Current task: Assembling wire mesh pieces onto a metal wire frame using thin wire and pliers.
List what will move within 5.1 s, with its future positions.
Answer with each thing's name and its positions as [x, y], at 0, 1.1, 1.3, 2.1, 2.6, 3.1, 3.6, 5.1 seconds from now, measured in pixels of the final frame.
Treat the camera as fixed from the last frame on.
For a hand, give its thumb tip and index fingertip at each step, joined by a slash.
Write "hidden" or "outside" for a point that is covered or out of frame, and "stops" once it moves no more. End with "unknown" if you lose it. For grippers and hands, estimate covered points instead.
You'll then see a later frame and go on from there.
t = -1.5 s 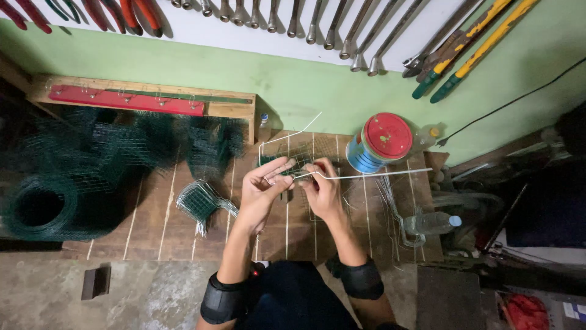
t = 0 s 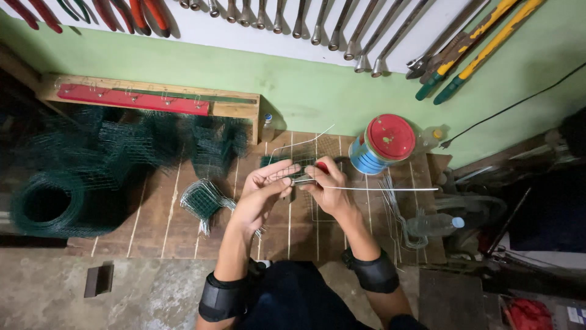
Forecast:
bent metal wire frame: [298, 182] [298, 176] [296, 173] [318, 148] [332, 144] [337, 144] [335, 147] [329, 135]
small red-handled pliers: [317, 172] [310, 182] [313, 185] [338, 177] [354, 175] [359, 175] [362, 172] [336, 180]
left hand: [286, 182]/[290, 162] [294, 179]/[290, 161] [294, 178]/[281, 154] [306, 178]/[292, 174] [317, 187]/[303, 172] [322, 185]/[298, 181] [311, 182]/[299, 179] [327, 177]/[324, 166]
right hand: [299, 186]/[308, 168] [301, 181]/[305, 178] [300, 188]/[306, 178] [332, 177]/[327, 174] [344, 171]/[344, 179] [349, 171]/[346, 182] [352, 170]/[354, 181] [335, 182]/[330, 185]

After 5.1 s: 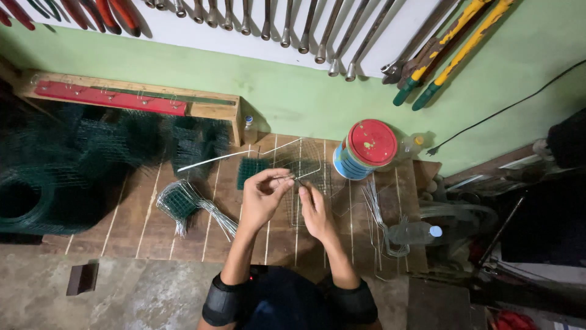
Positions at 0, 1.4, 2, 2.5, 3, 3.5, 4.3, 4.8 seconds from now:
bent metal wire frame: [295, 141] [278, 142] [281, 148] [277, 141] [260, 130] [274, 143] [279, 149] [273, 141]
small red-handled pliers: [303, 187] [289, 186] [291, 182] [287, 182] [276, 185] [278, 184] [282, 192] [277, 193]
left hand: [290, 183]/[288, 172] [273, 182]/[274, 171] [263, 194]/[269, 180] [260, 190]/[264, 176] [255, 178]/[255, 164] [253, 189]/[260, 174] [258, 194]/[263, 181] [258, 184]/[259, 171]
right hand: [301, 189]/[299, 192] [287, 187]/[288, 186] [278, 192]/[285, 178] [276, 191]/[284, 180] [274, 185]/[273, 185] [269, 192]/[277, 181] [271, 198]/[280, 190] [269, 191]/[277, 188]

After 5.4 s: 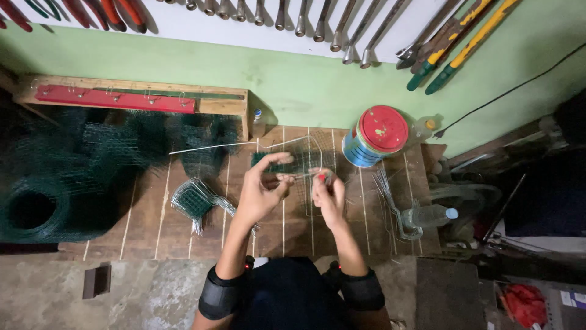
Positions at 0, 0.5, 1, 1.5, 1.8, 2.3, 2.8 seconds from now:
bent metal wire frame: [302, 138] [321, 136] [333, 137] [330, 138] [335, 139] stops
small red-handled pliers: [324, 179] [348, 176] [357, 179] [350, 180] [356, 180] stops
left hand: [288, 180]/[288, 155] [299, 181]/[299, 162] [317, 179]/[315, 166] [309, 172]/[303, 167] [313, 175]/[309, 167] [320, 176]/[316, 167] [319, 173]/[311, 168]
right hand: [315, 180]/[311, 175] [336, 169]/[336, 178] [344, 171]/[340, 178] [337, 173]/[333, 183] [344, 173]/[339, 182] [348, 172]/[346, 185] [346, 175]/[343, 186]

